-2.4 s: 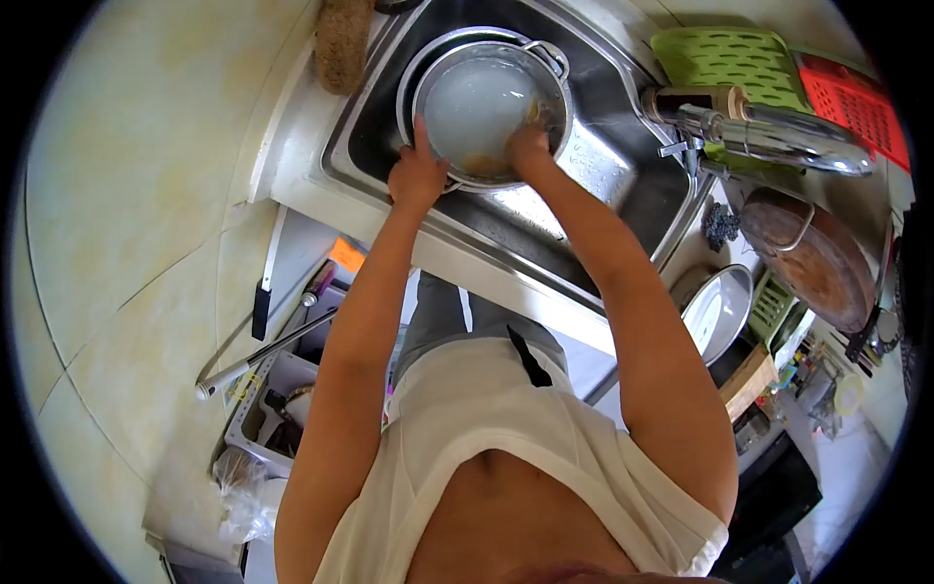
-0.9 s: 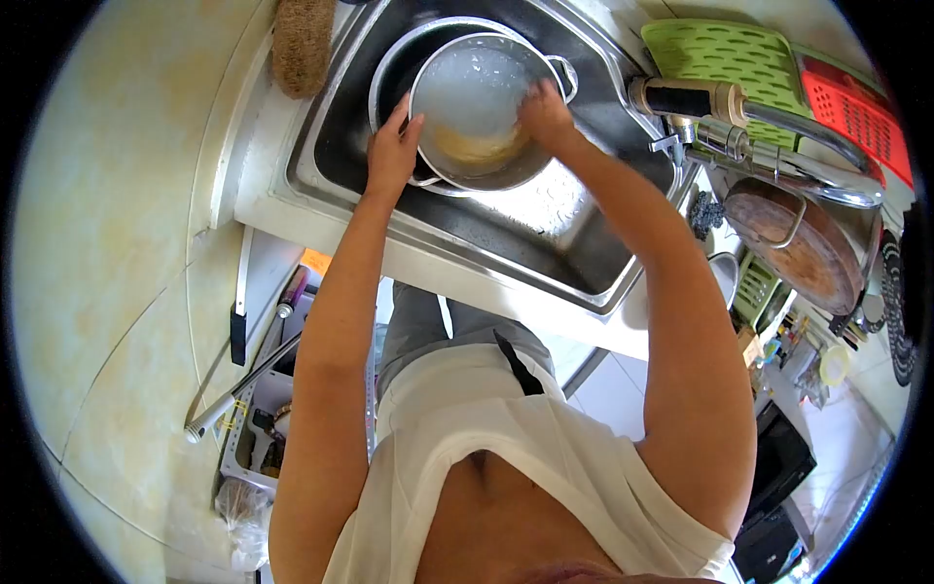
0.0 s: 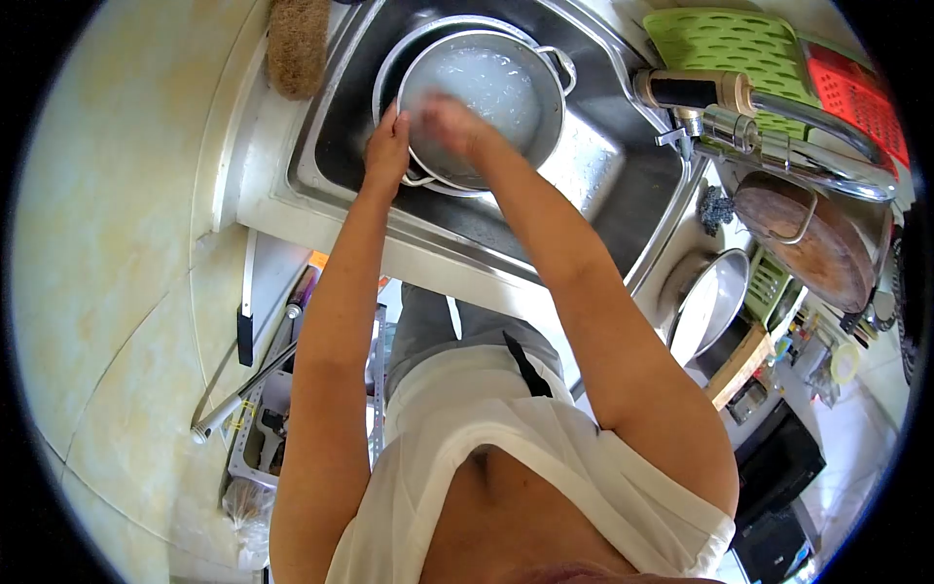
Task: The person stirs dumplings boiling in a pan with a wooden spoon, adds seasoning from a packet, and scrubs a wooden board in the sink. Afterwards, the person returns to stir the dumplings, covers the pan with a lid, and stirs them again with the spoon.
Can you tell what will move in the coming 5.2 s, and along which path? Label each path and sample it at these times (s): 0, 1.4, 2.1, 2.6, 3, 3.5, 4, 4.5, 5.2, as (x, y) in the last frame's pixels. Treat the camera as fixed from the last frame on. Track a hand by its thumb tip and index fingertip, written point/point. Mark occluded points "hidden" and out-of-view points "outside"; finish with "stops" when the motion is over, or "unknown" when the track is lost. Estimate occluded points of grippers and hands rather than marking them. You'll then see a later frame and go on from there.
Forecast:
steel two-handled pot: (482, 109) (481, 110) (486, 114) (488, 114) (488, 115) (490, 114) (489, 114) (487, 114) (509, 135)
yellow dishcloth: (473, 130) (473, 130) (473, 130) (473, 130) (473, 130) (473, 130) (473, 130) (525, 136) (588, 147)
left hand: (405, 115)/(399, 102) (407, 117)/(408, 118) (416, 114)/(414, 110) (414, 115)/(413, 110) (418, 118)/(418, 110) (417, 117)/(416, 107) (416, 117)/(417, 108) (417, 113)/(414, 108) (542, 126)/(540, 120)
right hand: (421, 103)/(412, 101) (413, 107)/(405, 111) (433, 92)/(427, 86) (449, 170)/(450, 167) (498, 72)/(491, 61) (488, 160)/(489, 163) (539, 148)/(539, 141) (435, 99)/(428, 101) (648, 172)/(667, 146)

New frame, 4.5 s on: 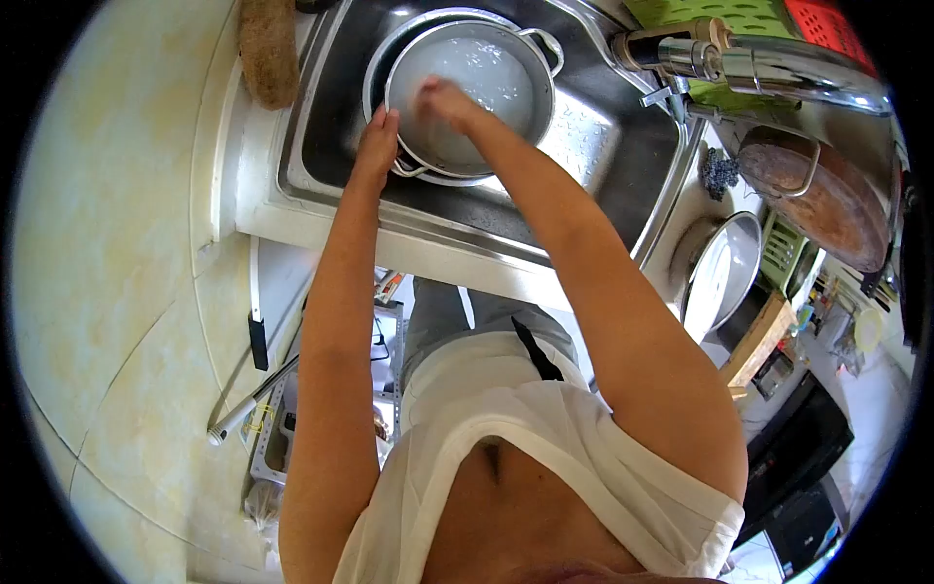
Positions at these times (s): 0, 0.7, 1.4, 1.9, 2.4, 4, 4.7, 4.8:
steel two-handled pot: (470, 99) (483, 116) stops
yellow dishcloth: (478, 100) (550, 110) (581, 83) (606, 81) (590, 70) (855, 161) (844, 142) (844, 142)
left hand: (396, 106)/(396, 102) (514, 100)/(514, 95) (548, 66)/(530, 24) (587, 49)/(548, 33) (535, 43)/(496, 9) unknown
right hand: (418, 92)/(412, 95) (630, 132)/(646, 103) (592, 93)/(582, 74) (581, 32)/(555, 13) (569, 28)/(562, 18) (831, 149)/(804, 90) (609, 78)/(586, 62) (615, 48)/(593, 35)

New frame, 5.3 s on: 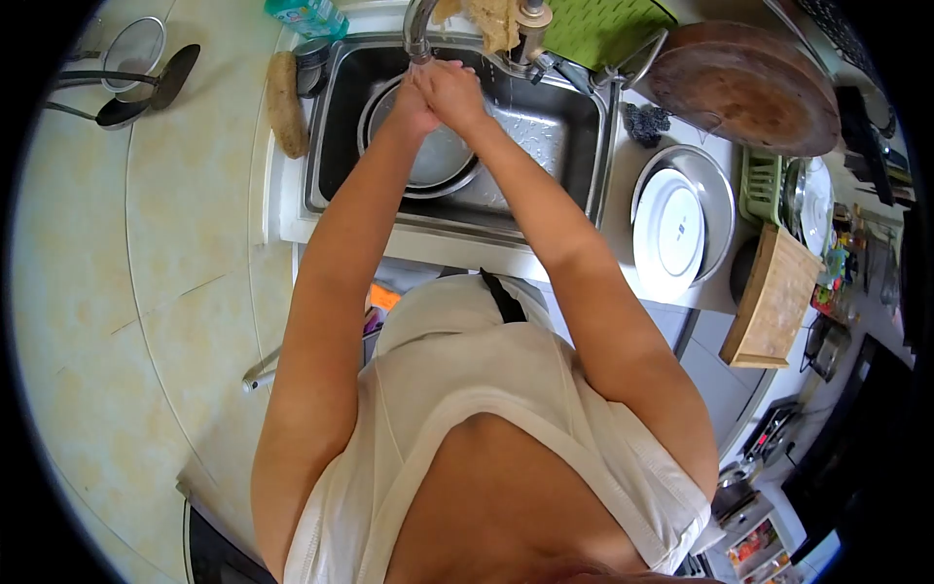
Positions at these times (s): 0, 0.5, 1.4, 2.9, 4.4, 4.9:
wooden cutting board: (771, 296) (771, 296) (771, 296) (772, 319) (432, 188) (440, 157)
left hand: (422, 58)/(448, 63) (376, 147)/(377, 153) (395, 229)/(384, 212) (709, 375)/(706, 362) (359, 269)/(353, 246) (353, 220)/(367, 207)
right hand: (418, 76)/(427, 74) (534, 127)/(538, 123) (513, 227)/(515, 208) (749, 374)/(741, 363) (539, 206)/(590, 186) (494, 162)/(508, 119)

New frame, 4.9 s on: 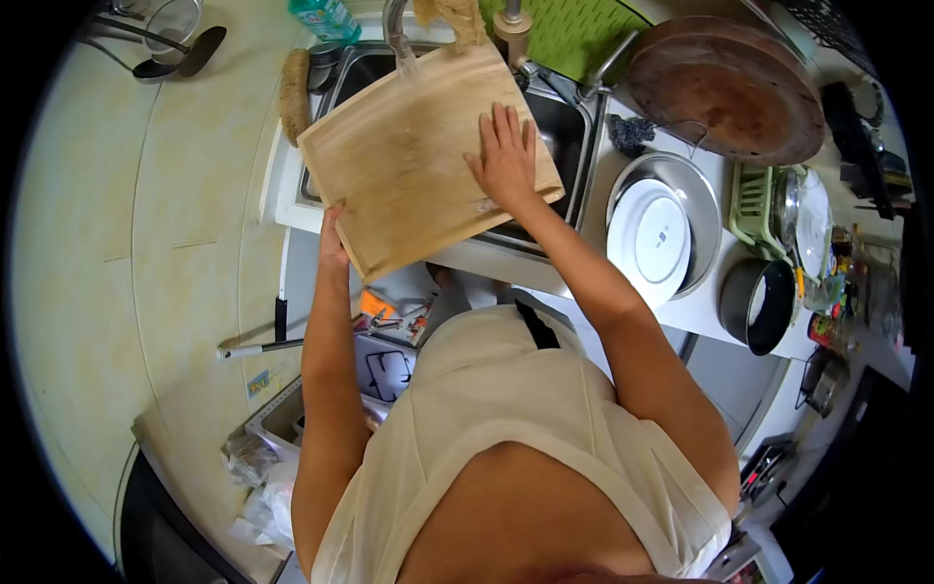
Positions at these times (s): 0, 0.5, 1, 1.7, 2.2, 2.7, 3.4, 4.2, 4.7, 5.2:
yellow dishcloth: (455, 18) (455, 18) (455, 18) (363, 9) (365, 140) (389, 130) (396, 122) (404, 152) (354, 161) (411, 119)
wooden cutting board: (428, 156) (420, 147) (393, 150) (394, 152) (395, 155) (397, 151) (395, 150) (395, 151) (397, 150) (387, 150)
left hand: (339, 204)/(355, 196) (335, 189)/(349, 182) (327, 174)/(329, 161) (316, 164)/(317, 154) (317, 166)/(320, 159) (323, 170)/(324, 163) (323, 170)/(327, 164) (324, 170)/(321, 161) stops
right hand: (470, 156)/(485, 115) (352, 154)/(352, 120) (405, 139)/(401, 113) outside (381, 115)/(388, 113) (372, 138)/(391, 104) (382, 117)/(404, 91) (418, 161)/(397, 152) (356, 168)/(352, 149) (406, 119)/(411, 105)

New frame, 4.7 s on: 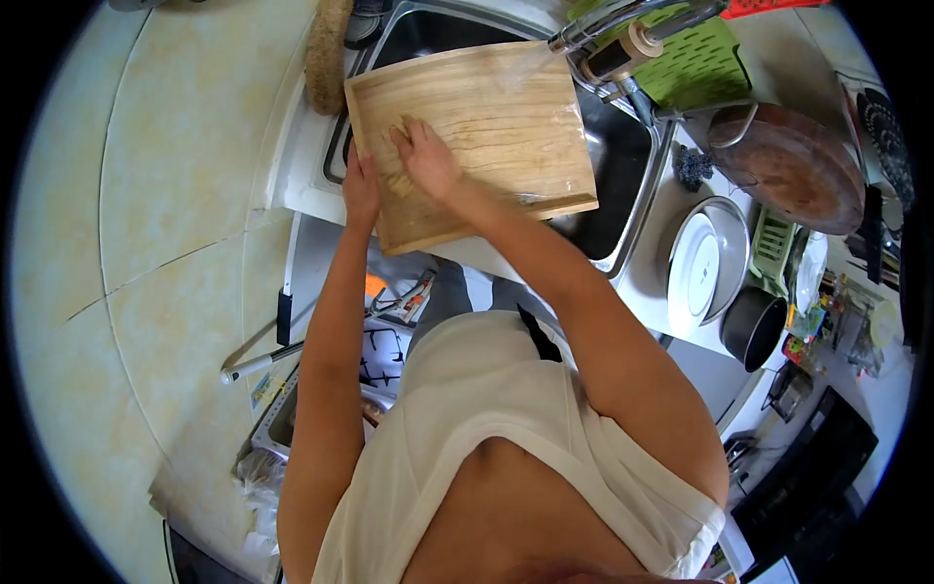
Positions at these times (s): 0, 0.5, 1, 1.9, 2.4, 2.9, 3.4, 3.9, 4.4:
yellow dishcloth: (400, 142) (486, 103) (552, 88) (527, 129) (440, 202) (468, 189) (536, 129) (530, 83) (394, 142)
left hand: (369, 151)/(357, 136) (365, 151)/(353, 134) (364, 154)/(353, 135) (364, 151)/(355, 133) (363, 152)/(354, 133) (376, 134)/(370, 132) (391, 154)/(371, 149) (393, 171)/(374, 169) (386, 177)/(379, 172)
right hand: (404, 152)/(401, 127) (477, 103)/(484, 86) (537, 88)/(547, 78) (525, 146)/(522, 127) (447, 225)/(437, 229) (468, 209)/(459, 202) (545, 136)/(551, 122) (546, 79)/(546, 76) (419, 160)/(409, 145)

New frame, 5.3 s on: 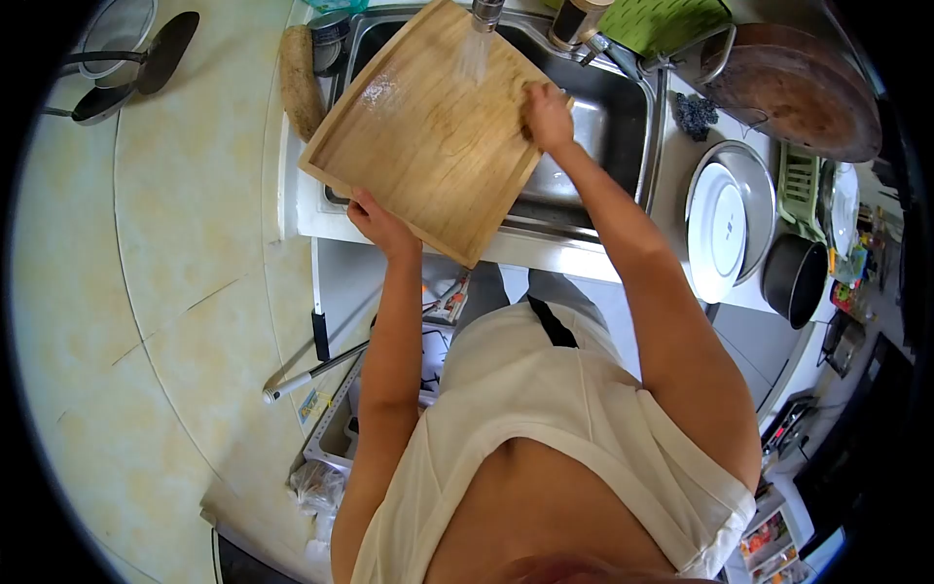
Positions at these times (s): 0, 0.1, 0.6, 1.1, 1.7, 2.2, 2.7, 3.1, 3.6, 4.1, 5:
yellow dishcloth: (531, 105) (525, 101) (508, 75) (477, 122) (354, 170) (484, 175) (509, 146) (505, 161) (452, 161) (410, 152) (509, 64)
wooden cutting board: (433, 130) (436, 130) (432, 132) (428, 132) (428, 132) (429, 127) (434, 134) (435, 132) (437, 119) (432, 115) (461, 156)
left hand: (356, 192)/(367, 190) (358, 192)/(366, 188) (355, 192)/(362, 186) (348, 194)/(354, 188) (358, 191)/(350, 181) (367, 180)/(354, 178) (363, 170)/(352, 162) (364, 162)/(346, 155) (349, 163)/(331, 156) (343, 163)/(321, 157) (372, 187)/(360, 181)
right hand: (529, 101)/(524, 91) (530, 101)/(529, 91) (512, 73)/(513, 64) (474, 135)/(464, 123) (361, 183)/(346, 174) (503, 194)/(492, 196) (512, 162)/(510, 158) (507, 178)/(501, 177) (456, 179)/(462, 162) (414, 159)/(418, 143) (503, 64)/(512, 70)

